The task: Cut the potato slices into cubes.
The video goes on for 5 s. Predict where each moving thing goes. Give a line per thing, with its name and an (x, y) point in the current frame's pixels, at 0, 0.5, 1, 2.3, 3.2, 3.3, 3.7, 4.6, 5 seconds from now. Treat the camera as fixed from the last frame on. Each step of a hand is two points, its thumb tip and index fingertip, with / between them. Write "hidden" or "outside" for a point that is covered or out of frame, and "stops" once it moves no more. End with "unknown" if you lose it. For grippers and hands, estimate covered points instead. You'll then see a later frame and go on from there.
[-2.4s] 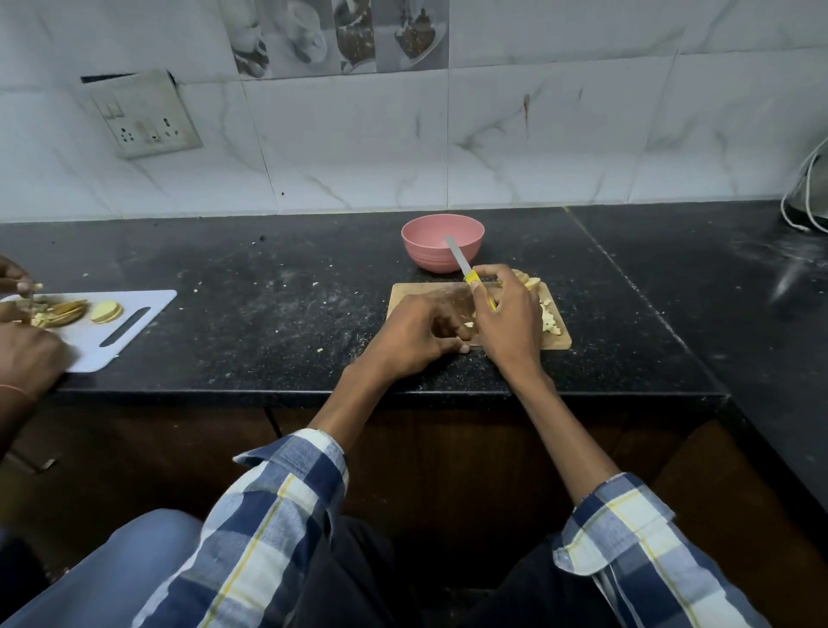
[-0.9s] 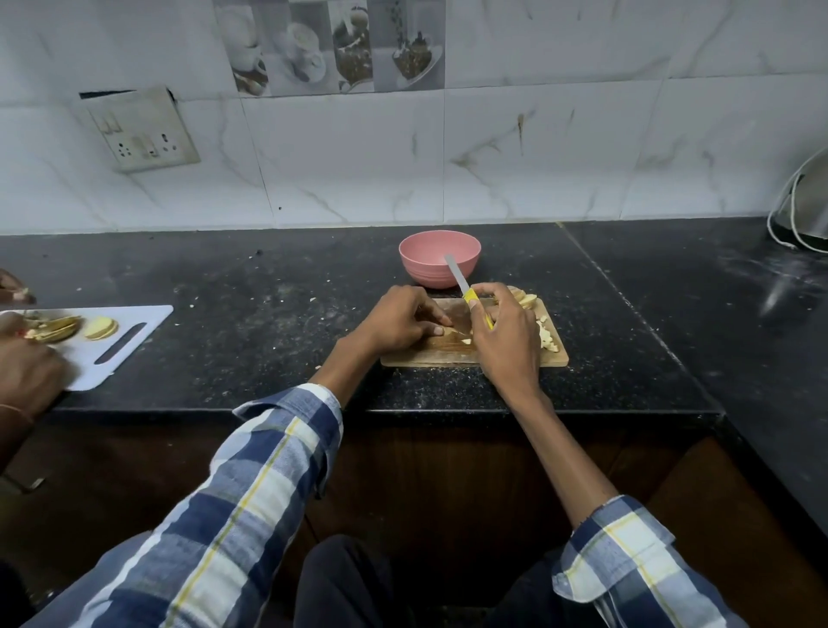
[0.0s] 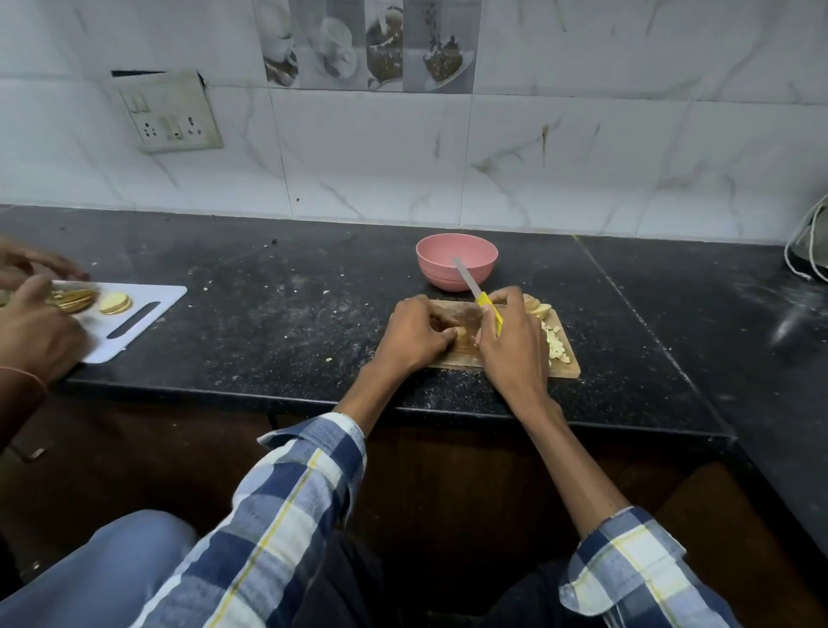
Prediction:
yellow-handled knife: (481, 297) (476, 337) (473, 346) (479, 352) (558, 296) stops
small potato slice: (458, 331) (459, 333) (456, 331) (456, 332) (487, 333) (490, 333) hidden hidden hidden
left hand: (453, 332)/(457, 325) (453, 331)/(452, 336) (448, 331)/(453, 332) (444, 330)/(445, 334) (477, 331)/(484, 324) (483, 330)/(488, 323) (504, 322)/(506, 321) (531, 301)/(527, 292) (523, 287)/(525, 283)
right hand: (486, 308)/(490, 304) (482, 341)/(482, 330) (479, 352)/(477, 335) (484, 353)/(484, 338) (570, 305)/(565, 313) stops

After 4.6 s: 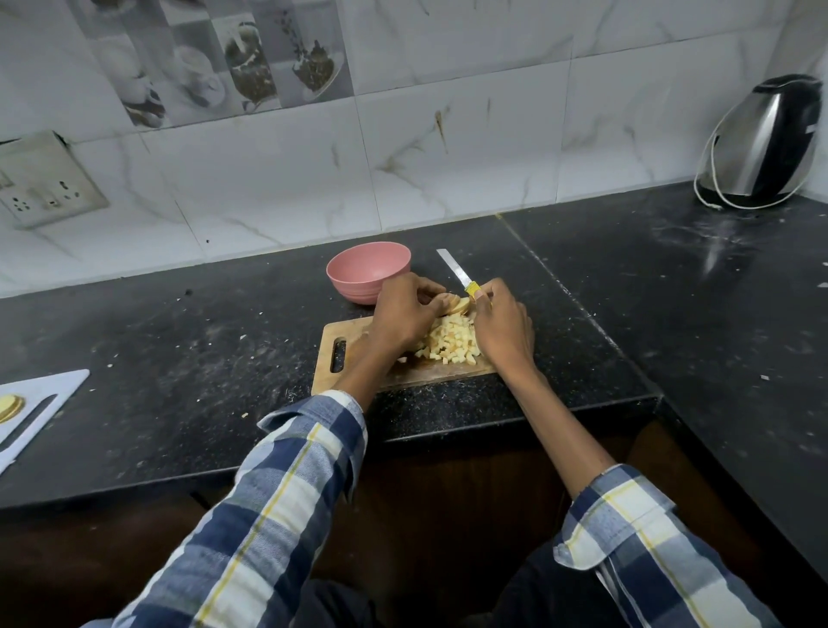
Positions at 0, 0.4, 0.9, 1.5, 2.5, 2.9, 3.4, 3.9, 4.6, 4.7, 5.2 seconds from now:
yellow-handled knife: (471, 286) (472, 284) (409, 311) (384, 350) (372, 361) (367, 362) (371, 375) (387, 347) (394, 364) (394, 363) (384, 361)
thin potato slice: (444, 302) (431, 290) (371, 346) (372, 352) stops
left hand: (448, 299)/(444, 291) (433, 289)/(434, 284) (369, 354)/(372, 340) (368, 354)/(365, 350) (365, 360)/(362, 354) (365, 358)/(361, 355) (363, 358)/(360, 355) (368, 359)/(379, 347) (370, 356)/(371, 344) (372, 352)/(372, 344) (369, 353)/(366, 359)
right hand: (484, 292)/(480, 300) (484, 292)/(480, 300) (418, 316)/(415, 310) (389, 349)/(388, 341) (377, 360)/(376, 348) (376, 364)/(374, 349) (381, 377)/(379, 357) (399, 347)/(398, 336) (401, 368)/(400, 358) (400, 367)/(399, 357) (386, 363)/(385, 350)

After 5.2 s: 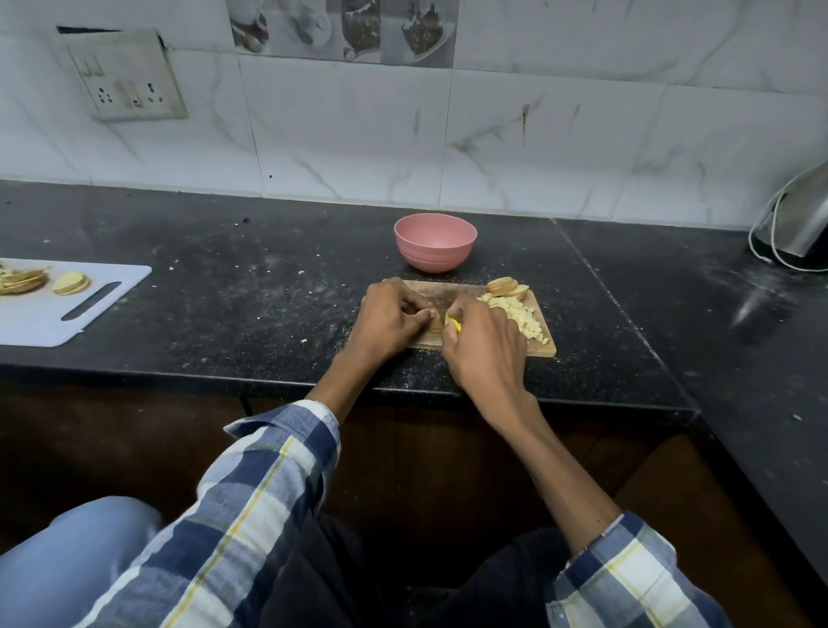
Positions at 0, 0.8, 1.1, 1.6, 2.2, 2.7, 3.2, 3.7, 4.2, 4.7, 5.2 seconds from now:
yellow-handled knife: (450, 320) (446, 319) (442, 323) (443, 325) (438, 329) (455, 338) (519, 255) (523, 261) stops
thin potato slice: (433, 315) (428, 315) (430, 316) (426, 316) (429, 312) (432, 315) (433, 315) (477, 309) hidden hidden hidden
left hand: (429, 312)/(431, 315) (421, 315)/(422, 313) (418, 315)/(421, 314) (415, 317)/(417, 284) (415, 316)/(421, 290) (413, 313)/(423, 296) (438, 322)/(434, 303) (474, 311)/(476, 303) (503, 291)/(495, 293) (508, 279)/(500, 278) (504, 282)/(498, 276)
right hand: (453, 322)/(452, 311) (449, 324)/(451, 309) (448, 330)/(448, 312) (445, 329)/(450, 314) (449, 335)/(446, 319) (463, 340)/(463, 325) (528, 264)/(520, 272) (536, 272)/(523, 281) stops

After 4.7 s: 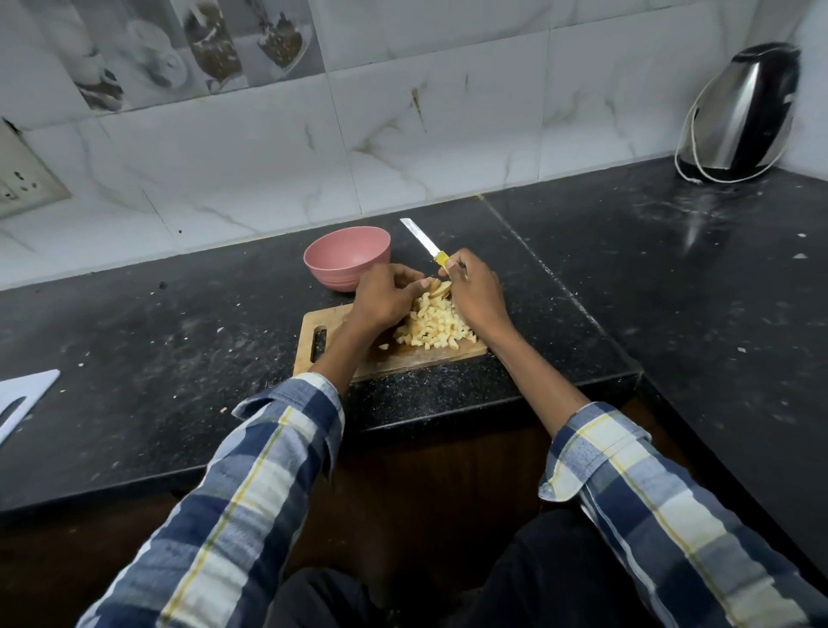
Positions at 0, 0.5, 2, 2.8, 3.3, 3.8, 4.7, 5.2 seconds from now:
yellow-handled knife: (440, 256) (440, 258) (440, 260) (433, 252) (376, 319) (360, 334) (363, 360) (346, 344)
stack of round potato slices: hidden (427, 284) (410, 274) (363, 308) (348, 334) stops
left hand: (428, 280)/(423, 280) (425, 285)/(420, 278) (420, 278)/(408, 265) (365, 305)/(362, 292) (347, 344)/(353, 324) (348, 341)/(346, 326) (341, 345)/(344, 330) (344, 347)/(343, 341)
right hand: (454, 263)/(444, 275) (454, 263)/(445, 277) (454, 265)/(443, 275) (444, 258)/(436, 270) (382, 315)/(382, 304) (362, 335)/(362, 322) (369, 360)/(366, 341) (353, 350)/(349, 337)

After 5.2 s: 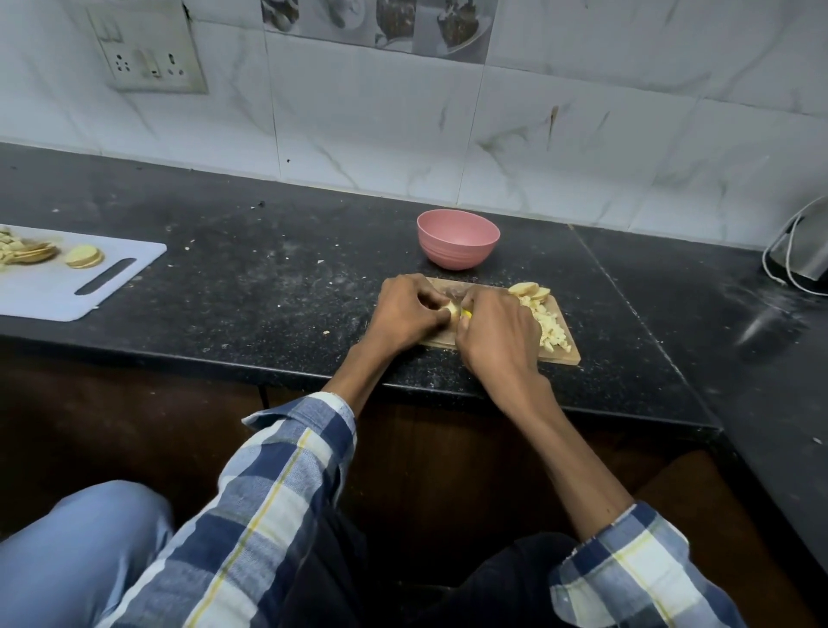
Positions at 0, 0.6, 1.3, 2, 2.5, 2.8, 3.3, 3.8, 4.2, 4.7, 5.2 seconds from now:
yellow-handled knife: (463, 312) (474, 314) (471, 327) (456, 310) (457, 320) (474, 329) (511, 278) (499, 293) (496, 300) (487, 317) (477, 321)
left hand: (443, 316)/(445, 310) (437, 314)/(442, 306) (437, 314)/(440, 310) (433, 314)/(443, 311) (436, 313)/(439, 312) (437, 314)/(441, 313) (442, 316)/(464, 305) (462, 309)/(440, 304) (446, 313)/(448, 297) (455, 311)/(451, 300) (447, 312)/(443, 306)
right hand: (469, 320)/(467, 307) (481, 320)/(480, 302) (479, 337)/(478, 325) (457, 316)/(464, 301) (465, 334)/(470, 310) (483, 336)/(484, 318) (512, 289)/(515, 270) (505, 300)/(505, 291) (503, 303)/(501, 295) (491, 320)/(490, 310) (487, 324)/(486, 310)

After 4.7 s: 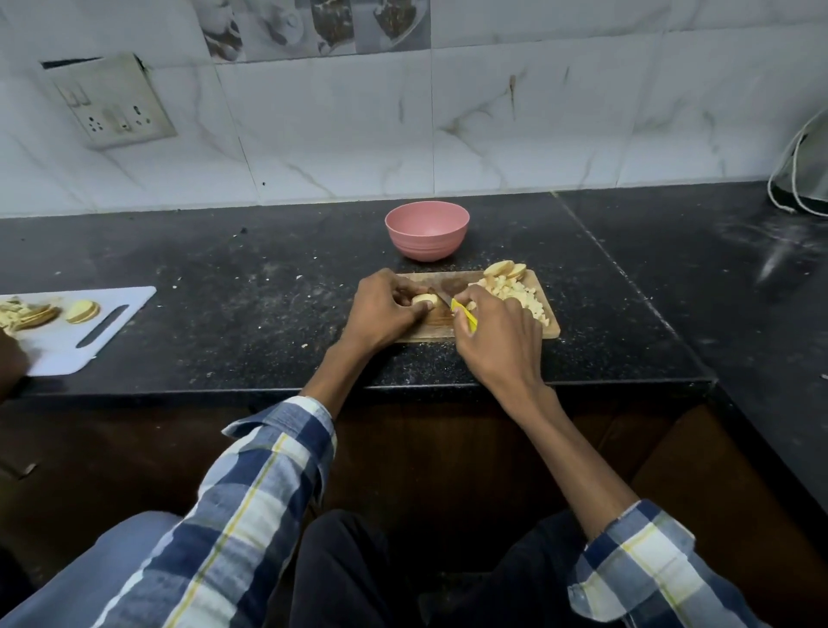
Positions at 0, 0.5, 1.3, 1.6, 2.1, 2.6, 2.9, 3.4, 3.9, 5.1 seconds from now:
yellow-handled knife: (455, 304) (444, 311) (435, 302) (443, 314) (434, 303) (439, 317) (440, 306) (430, 306) (434, 311) (431, 295)
left hand: (429, 304)/(425, 293) (422, 305)/(419, 300) (418, 307)/(416, 305) (418, 305)/(417, 305) (418, 309)/(416, 306) (418, 306)/(412, 303) (414, 307)/(413, 299) (414, 306)/(411, 304) (408, 305)/(408, 299) (386, 298)/(397, 295)
right hand: (459, 307)/(459, 297) (453, 312)/(451, 298) (437, 308)/(439, 296) (453, 318)/(453, 303) (439, 306)/(440, 298) (449, 319)/(448, 303) (445, 310)/(448, 300) (436, 309)/(436, 297) (442, 311)/(444, 298) (436, 301)/(438, 291)

